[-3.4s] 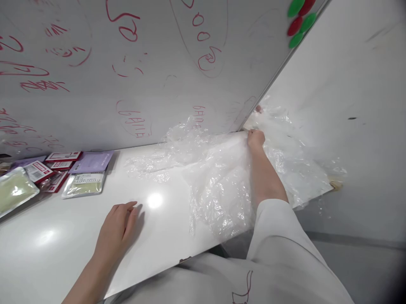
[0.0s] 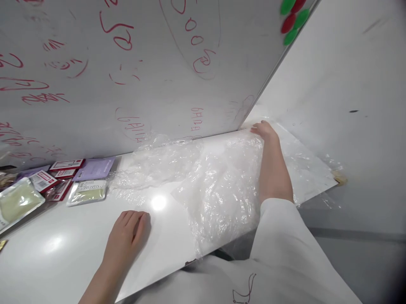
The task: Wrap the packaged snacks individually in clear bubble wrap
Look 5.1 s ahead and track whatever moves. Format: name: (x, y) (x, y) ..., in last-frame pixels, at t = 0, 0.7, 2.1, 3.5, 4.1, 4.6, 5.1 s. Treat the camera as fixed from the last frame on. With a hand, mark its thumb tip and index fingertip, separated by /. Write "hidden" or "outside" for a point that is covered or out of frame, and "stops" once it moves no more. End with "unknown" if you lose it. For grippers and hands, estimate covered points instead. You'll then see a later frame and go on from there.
clear plastic wrap sheet: (155, 165) (142, 169) (78, 262) (118, 240) (74, 288) stops
small green and silver pouch: (88, 193) (88, 193) (88, 193) (88, 193) (76, 201) outside outside
purple sachet: (95, 170) (95, 170) (95, 170) (95, 170) (78, 175) (60, 181) (31, 129)
plastic-wrapped snack bundle: (261, 123) (237, 147) hidden hidden hidden hidden hidden
left hand: (144, 219)/(147, 219) (124, 229)/(131, 225) outside (64, 271)/(80, 264) (59, 225)/(76, 205) outside unknown
right hand: (252, 120)/(254, 120) (152, 156)/(156, 160) (156, 190)/(156, 180) (145, 232)/(152, 202) (84, 187)/(85, 180) (63, 179)/(51, 179) (48, 141)/(29, 129)

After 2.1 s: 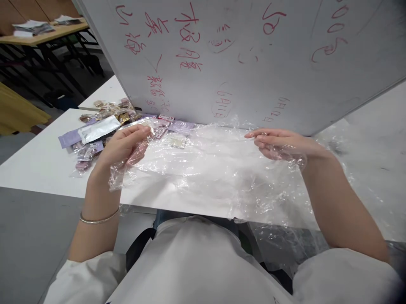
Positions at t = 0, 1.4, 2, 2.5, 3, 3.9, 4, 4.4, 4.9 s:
clear plastic wrap sheet: (203, 160) (206, 167) (185, 178) (185, 178) (185, 178) (185, 178) (185, 178) (188, 172) (195, 171)
small green and silver pouch: (176, 142) (176, 142) (170, 139) (142, 146) (119, 138) (190, 181) stops
purple sachet: (182, 127) (182, 127) (175, 125) (168, 122) (180, 79) (197, 171) (195, 175) (192, 179) (192, 179)
left hand: (148, 127)/(145, 139) (171, 171)/(175, 174) (159, 149)/(168, 143) (124, 148)/(133, 141) (93, 143)/(98, 146) (170, 217)/(173, 182) (171, 212)/(176, 188) (151, 206)/(163, 202) (162, 169)/(158, 176)
right hand: (255, 140)/(246, 138) (208, 179)/(214, 163) (174, 133)/(173, 130) (175, 120)/(167, 118) (189, 89)/(182, 79) (203, 164)/(200, 159) (201, 167)/(199, 162) (211, 221)/(200, 204) (234, 170)/(240, 176)

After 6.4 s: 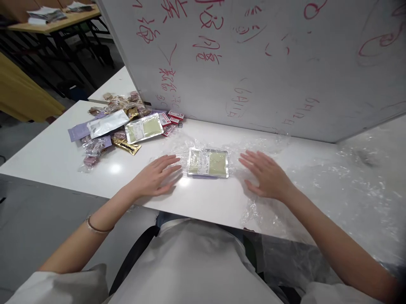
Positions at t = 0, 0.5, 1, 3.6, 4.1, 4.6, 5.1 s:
clear plastic wrap sheet: (208, 162) (207, 165) (200, 164) (378, 142) stops
clear plastic wrap sheet: (270, 198) (270, 198) (270, 198) (256, 183) (251, 180) (233, 177) (214, 178)
left hand: (175, 176)/(182, 163) (164, 155)/(165, 158) (228, 185)/(229, 169) (229, 166)/(220, 156) (234, 155)/(221, 161) (185, 145)/(182, 151) (181, 154)/(176, 160)
right hand: (244, 175)/(238, 157) (253, 161)/(251, 162) (237, 153)/(237, 154) (286, 147)/(282, 155) (261, 143)/(252, 146) (293, 121)/(292, 125) (205, 173)/(213, 153)

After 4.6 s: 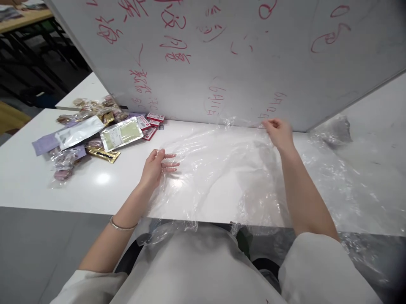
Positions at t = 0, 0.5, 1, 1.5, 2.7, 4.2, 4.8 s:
clear plastic wrap sheet: (213, 177) (194, 181) (195, 176) (195, 176) (195, 176) (199, 167) (203, 152)
large green and silver pouch: (122, 134) (122, 134) (118, 128) (193, 188) (205, 201) (202, 191) (203, 159)
silver foil pouch: (79, 133) (79, 133) (79, 133) (79, 133) (198, 181) (201, 174) (203, 154)
left hand: (165, 150)/(163, 156) (162, 159)/(158, 165) (118, 139)/(121, 129) (189, 203)/(194, 194) (187, 191)/(199, 179) (176, 198)/(188, 183) (178, 148)/(180, 151)
right hand: (264, 118)/(265, 121) (189, 175)/(197, 154) (202, 174)/(193, 156) (193, 191)/(195, 168) (220, 171)/(219, 152) (222, 202)/(209, 182) (220, 153)/(221, 158)

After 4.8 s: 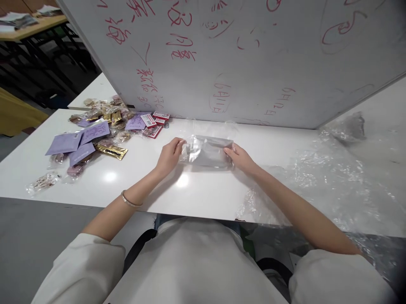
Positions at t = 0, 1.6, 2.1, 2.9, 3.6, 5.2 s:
clear plastic wrap sheet: (208, 149) (206, 160) (238, 155) (349, 127) stops
clear plastic wrap sheet: (292, 190) (292, 190) (292, 190) (292, 192) (224, 157) (194, 170)
large green and silver pouch: (208, 155) (205, 165) (245, 156) hidden hidden hidden
silver foil pouch: (208, 150) (205, 158) (249, 149) hidden hidden hidden
left hand: (184, 144)/(186, 148) (197, 156)/(193, 151) (234, 145)/(234, 148) (226, 160)/(227, 164) (196, 153)/(195, 160) (101, 156)/(74, 151)
right hand: (225, 150)/(226, 155) (207, 161)/(208, 158) (256, 155)/(252, 149) (330, 158)/(345, 161) (207, 197)/(203, 208) (222, 151)/(228, 134)

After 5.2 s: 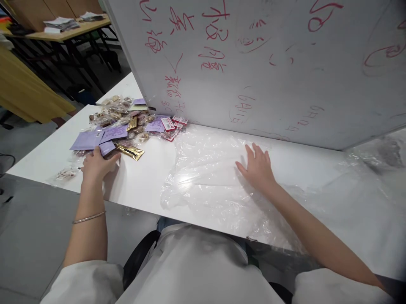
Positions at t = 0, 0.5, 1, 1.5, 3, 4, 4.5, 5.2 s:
clear plastic wrap sheet: (219, 182) (219, 182) (219, 182) (219, 182) (232, 176) (229, 168) (224, 169) (224, 166)
purple sachet: (107, 148) (129, 149) (204, 174) (222, 175) (226, 178) (226, 178) (224, 172) (226, 168)
left hand: (121, 153)/(98, 146) (138, 155)/(125, 143) (199, 176)/(198, 181) (153, 139)/(153, 135) (209, 206)/(217, 186) (181, 190)/(192, 180) (182, 157)/(182, 162) (177, 169)/(180, 167)
right hand: (238, 161)/(246, 145) (229, 170)/(231, 157) (219, 176)/(217, 155) (230, 171)/(227, 169) (243, 216)/(232, 194) (256, 202)/(246, 188) (260, 168)/(255, 173) (266, 172)/(258, 174)

